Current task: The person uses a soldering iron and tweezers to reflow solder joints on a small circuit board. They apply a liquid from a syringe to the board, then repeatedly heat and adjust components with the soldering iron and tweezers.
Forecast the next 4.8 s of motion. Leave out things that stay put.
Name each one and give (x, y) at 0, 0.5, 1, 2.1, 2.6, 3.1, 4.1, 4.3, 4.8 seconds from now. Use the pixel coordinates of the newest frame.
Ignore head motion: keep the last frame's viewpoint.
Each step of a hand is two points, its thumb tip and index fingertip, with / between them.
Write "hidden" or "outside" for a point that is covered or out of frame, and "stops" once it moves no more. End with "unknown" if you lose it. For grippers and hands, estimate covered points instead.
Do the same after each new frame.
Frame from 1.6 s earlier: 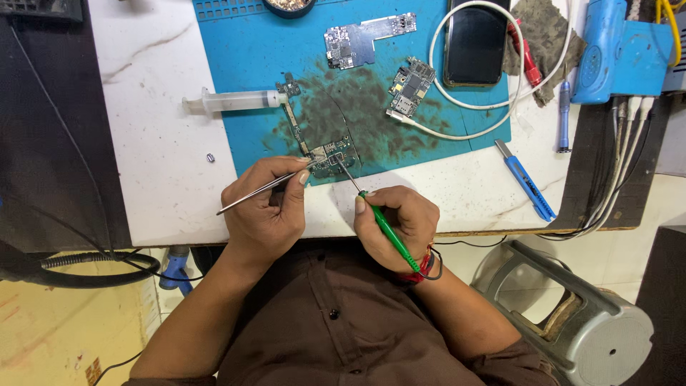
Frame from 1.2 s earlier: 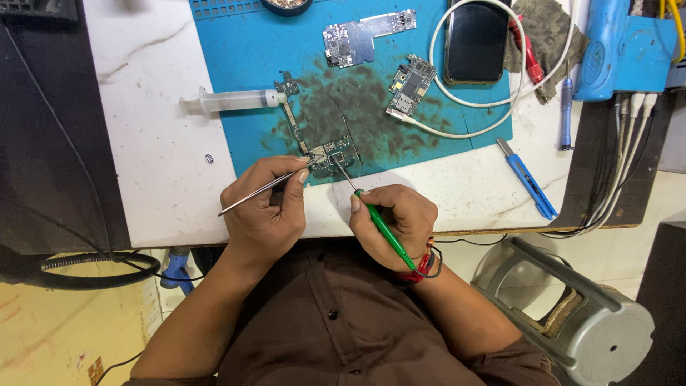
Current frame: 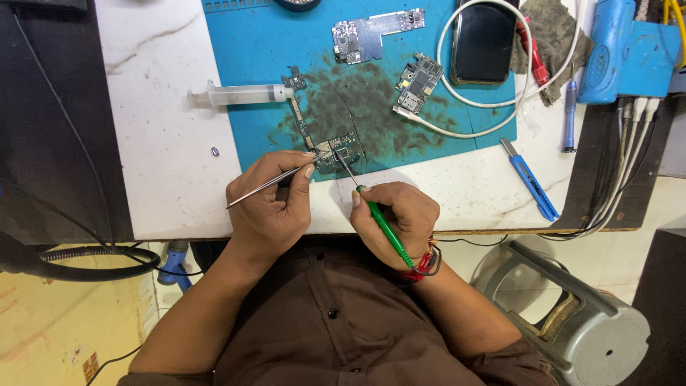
green-handled soldering iron: (374, 211) (388, 203) (383, 208) (381, 209) stops
right hand: (359, 195)/(370, 195) (372, 187)/(383, 185) (365, 193)/(378, 194) (361, 193)/(373, 193) stops

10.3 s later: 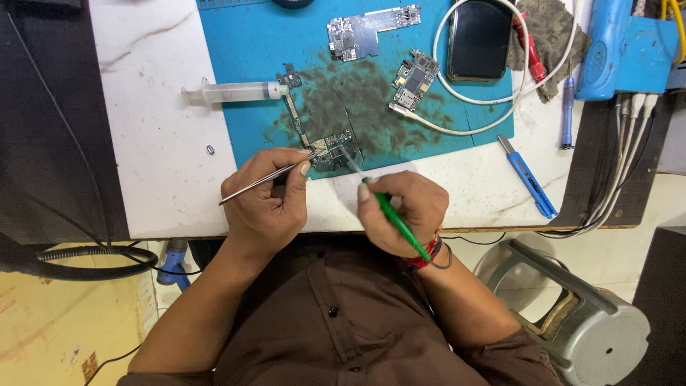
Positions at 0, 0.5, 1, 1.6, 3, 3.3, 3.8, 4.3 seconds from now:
green-handled soldering iron: (385, 205) (354, 157) (356, 148) (334, 119) (378, 198) stops
metal tweezers: (268, 178) (243, 172) (203, 169) (194, 174) (245, 172) stops
L-shaped green circuit board: (320, 144) (315, 141) (303, 120) (284, 122) (315, 133) stops
left hand: (305, 160)/(301, 154) (284, 156)/(278, 145) (235, 154)/(228, 145) (229, 154)/(222, 144) (287, 155)/(282, 153) stops
right hand: (366, 186)/(372, 183) (342, 167)/(329, 133) (322, 156)/(326, 120) (325, 122)/(308, 97) (354, 188)/(364, 184) stops

